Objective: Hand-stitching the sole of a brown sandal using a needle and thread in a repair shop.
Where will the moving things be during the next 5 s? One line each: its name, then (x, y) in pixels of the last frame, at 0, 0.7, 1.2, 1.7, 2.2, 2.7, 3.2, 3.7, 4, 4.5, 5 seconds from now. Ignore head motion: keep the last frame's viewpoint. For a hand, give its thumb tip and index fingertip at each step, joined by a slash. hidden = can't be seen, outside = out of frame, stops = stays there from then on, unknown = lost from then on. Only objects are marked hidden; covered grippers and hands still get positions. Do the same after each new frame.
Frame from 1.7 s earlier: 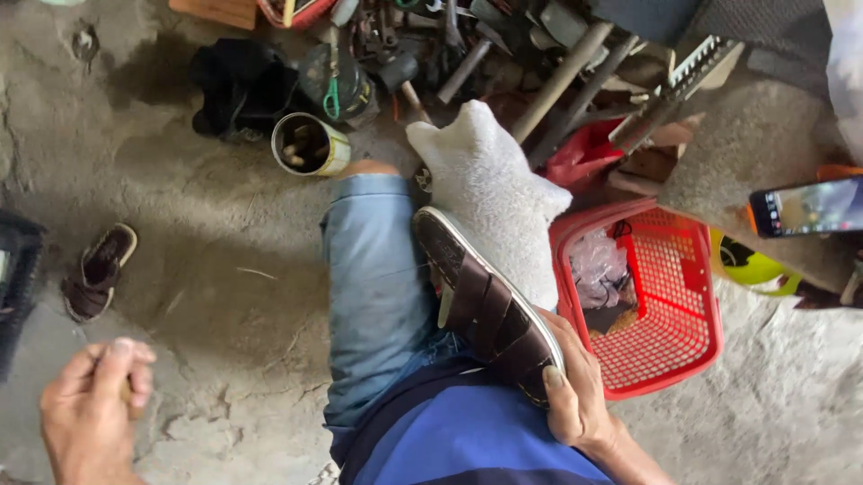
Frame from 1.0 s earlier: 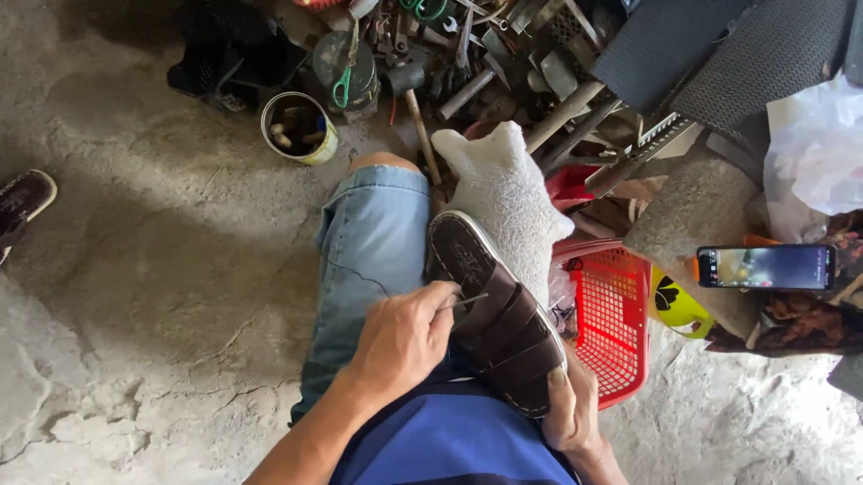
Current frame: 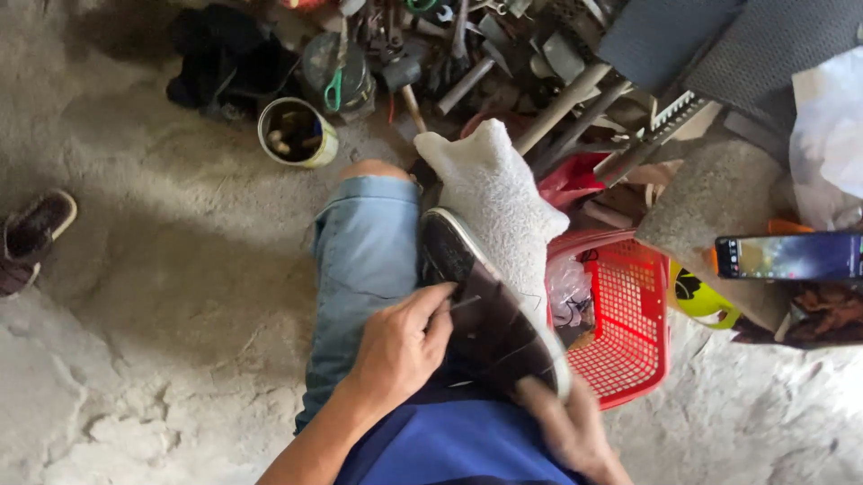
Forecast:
brown strapped sandal: (495, 307) (530, 293) (528, 295) (534, 297) (534, 298) (548, 312) (490, 364) (484, 351) (484, 347) (448, 366) (449, 349)
stitching awl needle: (454, 304) (506, 305) (521, 297) (519, 297) (517, 299) (506, 297) hidden hidden hidden hidden hidden
dark thread: (374, 294) hidden hidden hidden hidden hidden (510, 292) (510, 292) (510, 292) hidden hidden
left hand: (442, 311)/(451, 293) (479, 341)/(499, 307) (495, 331)/(519, 301) (493, 334)/(517, 303) (494, 336)/(517, 301) (482, 333)/(506, 300) (424, 326)/(432, 327) (431, 308)/(425, 325) (425, 305)/(417, 320) (428, 309)/(416, 321) (422, 296)/(408, 322)
right hand: (527, 385)/(522, 361) (605, 302)/(583, 283) (598, 304)/(576, 289) (605, 308)/(586, 289) (605, 310)/(589, 292) (588, 364)/(574, 313) (544, 434)/(526, 352) (540, 389)/(519, 346) (541, 421)/(511, 349) (517, 312)/(528, 295) (539, 342)/(522, 340)

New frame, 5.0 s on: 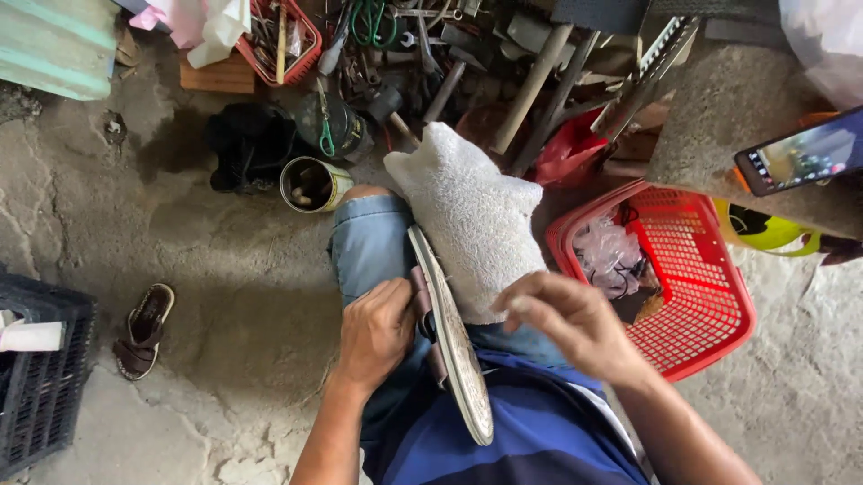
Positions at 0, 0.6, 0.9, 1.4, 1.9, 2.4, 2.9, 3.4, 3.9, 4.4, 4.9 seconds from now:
brown strapped sandal: (448, 334) (450, 334) (455, 332) (452, 325) (457, 323) (456, 313) (456, 308) (505, 281) stops
stitching awl needle: hidden hidden hidden hidden (387, 315) (361, 337) (375, 340) (388, 321) (404, 299) (476, 246) (479, 257)
left hand: (412, 292)/(405, 317) (414, 295)/(408, 319) (420, 293)/(409, 318) (413, 296)/(411, 314) (391, 321)/(373, 333) (395, 327)/(364, 351) (393, 319)/(387, 349) (433, 291)/(429, 312) (434, 292)/(430, 291) (458, 257)/(473, 245) (468, 265)/(475, 257)
right hand: (513, 305)/(501, 308) (471, 299)/(466, 293) (475, 296)/(466, 288) (479, 292)/(465, 258) (480, 274)/(466, 244) (499, 317)/(480, 314) (480, 393)/(482, 303) (580, 296)/(559, 315) (585, 290)/(562, 310) (589, 280)/(577, 295) (586, 279)/(573, 290)

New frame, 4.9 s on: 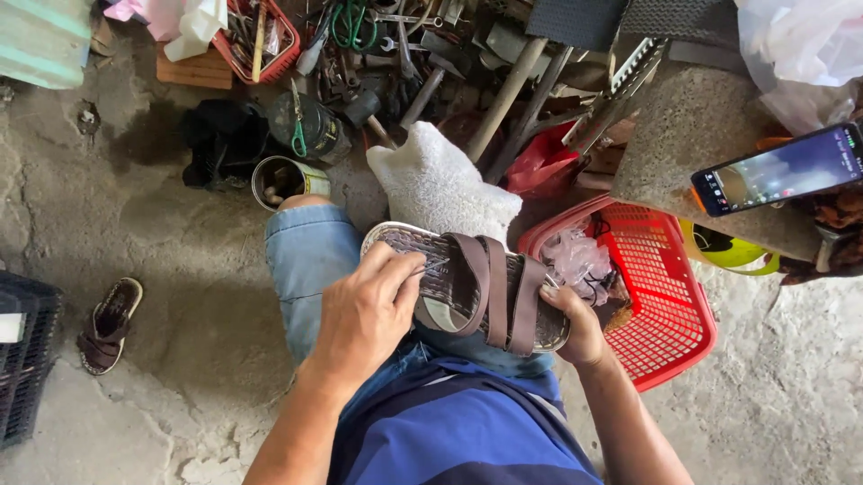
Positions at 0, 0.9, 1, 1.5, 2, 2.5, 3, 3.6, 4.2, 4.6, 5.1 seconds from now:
brown strapped sandal: (469, 287) (466, 293) (466, 292) (466, 292) (437, 305) (426, 312) (418, 327) (422, 318) (469, 290) stops
stitching awl needle: (429, 267) (427, 271) (427, 275) (393, 307) (122, 416) (368, 305) (378, 313) (348, 294) (421, 305) (438, 286) (440, 287)
left hand: (418, 274)/(425, 266) (414, 276)/(408, 287) (414, 277)/(413, 277) (413, 306)/(410, 318) (165, 386)/(165, 383) (358, 311)/(350, 277) (374, 316)/(369, 330) (360, 314)/(356, 281) (404, 341)/(413, 308) (421, 328)/(430, 291) (422, 328)/(433, 292)
right hand: (546, 290)/(533, 301) (529, 312)/(520, 329) (530, 311)/(519, 331) (531, 316)/(522, 337) (485, 357)/(494, 364) (465, 371)/(483, 380) (495, 380)/(491, 352) (443, 405)/(452, 325) (544, 293)/(534, 294) (544, 291)/(531, 282) (545, 298)/(534, 294)

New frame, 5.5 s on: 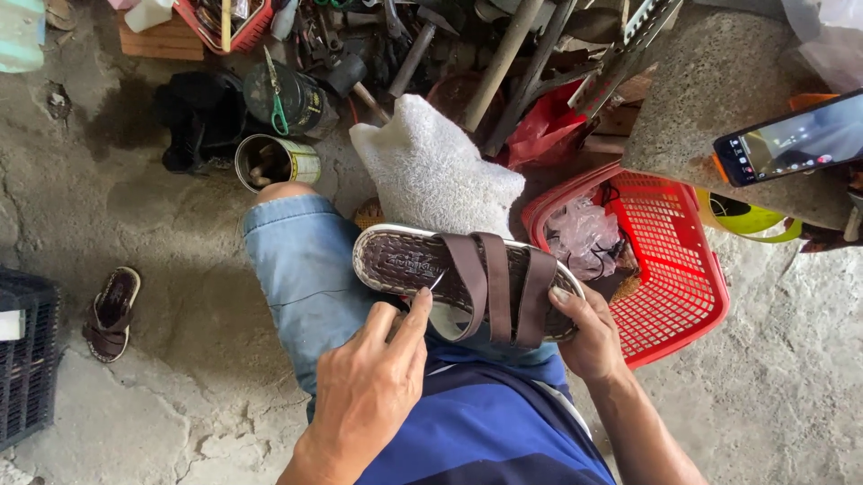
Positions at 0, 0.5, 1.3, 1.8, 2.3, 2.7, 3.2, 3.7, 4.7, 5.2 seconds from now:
brown strapped sandal: (468, 284) (470, 284) (419, 317) (413, 314) (404, 338) (410, 334) (436, 324) (437, 307) (447, 301) (404, 338)
left hand: (417, 331)/(426, 293) (417, 332)/(425, 290) (363, 323)/(382, 297) (372, 309)/(391, 291) (354, 317)/(362, 312) (366, 308)/(368, 318) (382, 313)/(377, 318) (376, 305)/(376, 310) (336, 319)/(330, 335) (340, 319)/(338, 338)
right hand: (556, 294)/(541, 291) (556, 295)/(535, 289) (442, 397)/(444, 304) (436, 384)/(436, 300) (494, 326)/(493, 318) (427, 304)/(420, 293) (435, 304)/(421, 291) (445, 295)/(428, 261) (469, 314)/(452, 309) (341, 325)/(325, 297)

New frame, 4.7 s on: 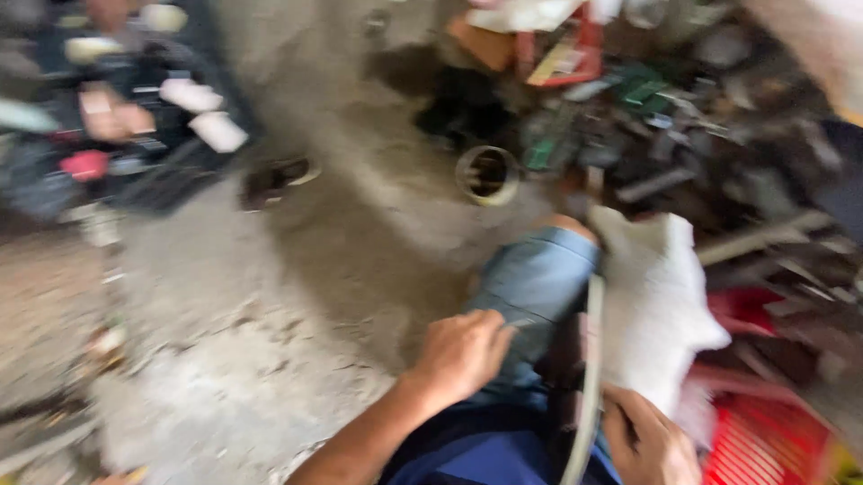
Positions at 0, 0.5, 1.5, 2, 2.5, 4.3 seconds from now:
brown strapped sandal: (580, 384) (576, 391) (579, 390) (578, 388) (596, 395) (570, 398)
stitching awl needle: hidden hidden (521, 305) (523, 374) (571, 342) hidden
left hand: (514, 331)/(493, 338) (520, 334)/(500, 345) (549, 320)/(553, 321) (557, 387)/(536, 390) (584, 349)/(572, 349) (300, 249)/(286, 266)
right hand: (612, 412)/(599, 397) (577, 350)/(578, 321) (565, 328)/(571, 320) (571, 452)/(601, 402) (652, 460)/(617, 451) (776, 476)/(769, 478)

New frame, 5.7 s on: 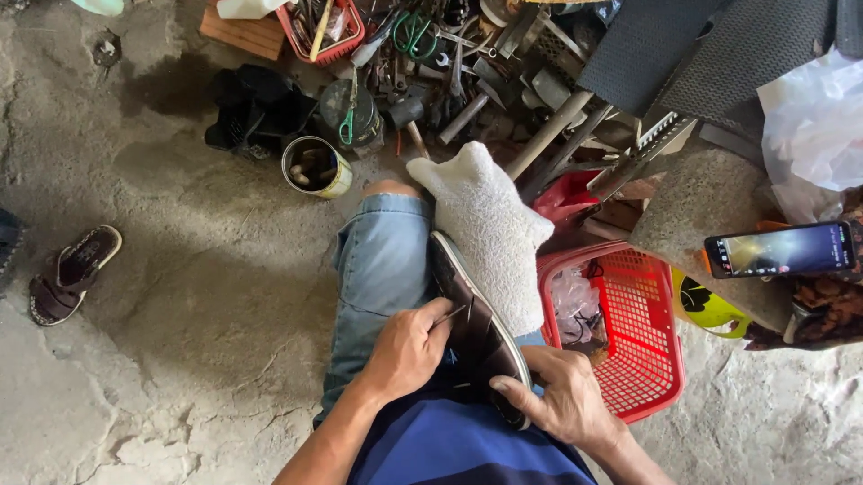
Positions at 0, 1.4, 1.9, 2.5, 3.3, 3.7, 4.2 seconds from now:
stitching awl needle: (446, 317) (482, 297) (488, 293) (504, 289) (499, 295) (498, 292) (489, 301)
left hand: (450, 318)/(448, 333) (460, 324)/(474, 306) (471, 324)/(484, 300) (480, 307)/(492, 299) (478, 327)/(492, 297) (473, 323)/(493, 292) (467, 343)/(483, 304)
right hand: (500, 381)/(513, 373) (561, 330)/(526, 328) (569, 329)/(535, 321) (571, 315)/(540, 314) (575, 320)/(543, 313) (574, 318)/(543, 315) (573, 342)/(535, 327)

